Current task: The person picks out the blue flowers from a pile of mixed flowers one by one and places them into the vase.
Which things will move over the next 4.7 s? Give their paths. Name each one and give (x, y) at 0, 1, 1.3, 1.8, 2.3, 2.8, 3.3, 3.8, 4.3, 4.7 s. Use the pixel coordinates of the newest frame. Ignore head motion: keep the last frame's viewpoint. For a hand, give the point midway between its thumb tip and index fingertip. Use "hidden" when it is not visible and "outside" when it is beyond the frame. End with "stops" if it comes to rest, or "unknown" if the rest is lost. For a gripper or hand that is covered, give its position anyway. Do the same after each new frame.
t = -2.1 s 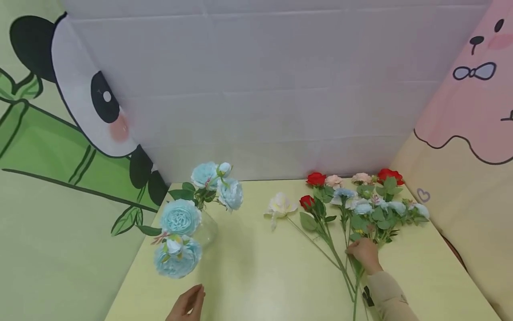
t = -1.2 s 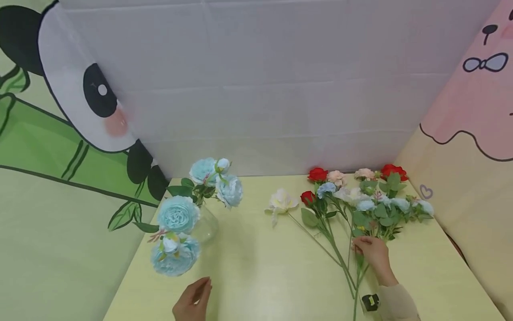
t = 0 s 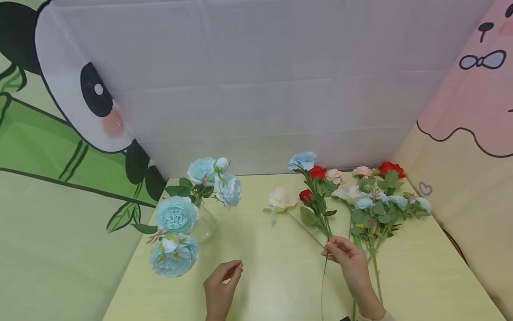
blue carnation: (303, 163) (260, 195) (244, 210) (254, 231) (239, 237) (288, 273) (288, 262) (263, 220) (237, 201) (217, 188)
left hand: (235, 264) (278, 247) (282, 247) (278, 249) (236, 236) (232, 224) (226, 218) (207, 204) (198, 194) (192, 193)
right hand: (319, 242) (294, 260) (287, 265) (285, 260) (338, 248) (349, 255) (349, 257) (345, 261) stops

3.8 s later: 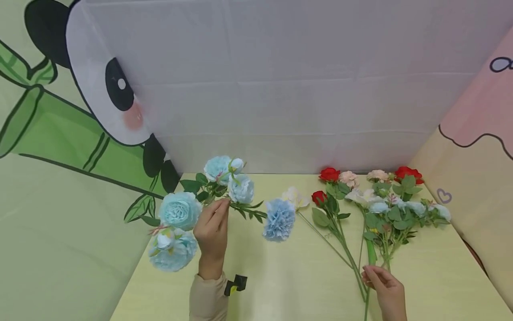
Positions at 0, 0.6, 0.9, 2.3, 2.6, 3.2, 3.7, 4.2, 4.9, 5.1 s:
blue carnation: (278, 219) (252, 199) (232, 185) (222, 213) (217, 223) stops
left hand: (223, 200) (213, 190) (207, 189) (206, 207) (207, 233) (219, 247) (218, 258) (206, 270) (215, 273) (214, 274)
right hand: (357, 265) (357, 266) (357, 266) (356, 268) (357, 269) (364, 267) (370, 270) (385, 266) (375, 267) (374, 266)

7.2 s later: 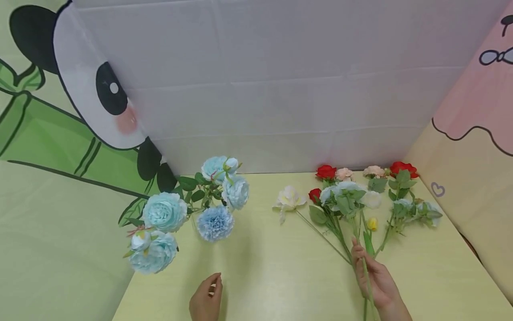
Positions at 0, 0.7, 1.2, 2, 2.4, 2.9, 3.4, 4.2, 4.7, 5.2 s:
light blue peony stem: (345, 199) (377, 186) (357, 177) (331, 173) (311, 180) (289, 192) (280, 195) (257, 219) (269, 247) (286, 288)
left hand: (214, 275) (216, 273) (226, 258) (277, 255) (287, 242) (288, 239) (289, 240) (263, 236) unknown
right hand: (351, 245) (347, 250) (334, 253) (319, 248) (310, 251) (303, 255) (298, 257) (313, 257) (362, 258) (363, 259)

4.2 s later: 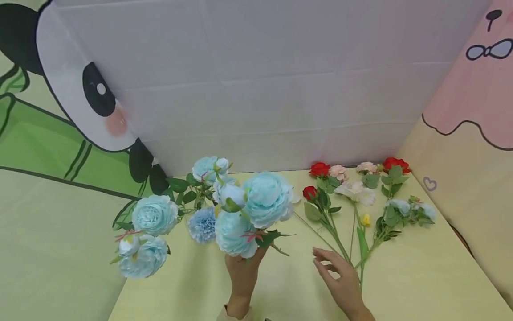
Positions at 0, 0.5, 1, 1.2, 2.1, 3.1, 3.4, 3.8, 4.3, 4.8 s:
light blue peony stem: (250, 219) (262, 247) (279, 288) (287, 286) hidden hidden hidden (197, 186) (191, 179) (190, 176)
right hand: (307, 255) (356, 255) (356, 255) (357, 257) (358, 259) (356, 261) stops

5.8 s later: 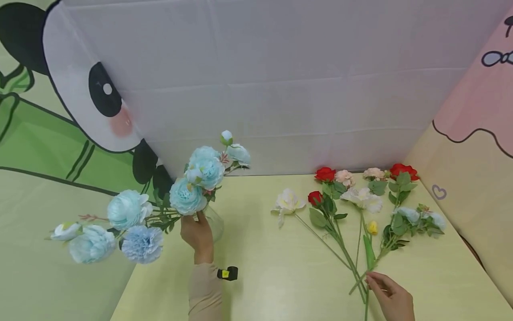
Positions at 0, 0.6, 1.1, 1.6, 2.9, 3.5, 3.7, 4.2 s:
left hand: (190, 207) (191, 208) (206, 233) (214, 245) stops
right hand: (359, 273) (358, 272) (356, 274) (353, 275) (376, 264) (372, 260) (371, 258) (365, 257)

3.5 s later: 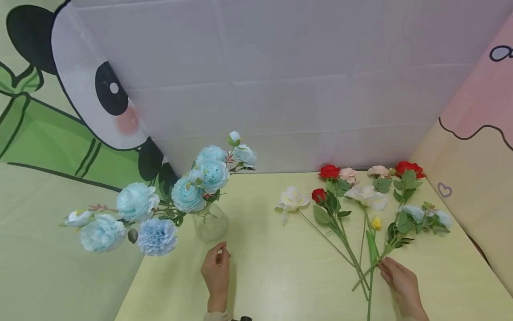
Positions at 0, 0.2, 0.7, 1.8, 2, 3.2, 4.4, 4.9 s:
light blue peony stem: (416, 220) (416, 219) (417, 220) (427, 220) (436, 215) (434, 189) (396, 195) (373, 195)
left hand: (219, 245) (219, 245) (218, 245) (216, 248) (217, 248) (218, 247) (251, 250) (283, 257)
right hand: (376, 258) (375, 256) (368, 254) (376, 250) (379, 246) (364, 245) (331, 252) (320, 255)

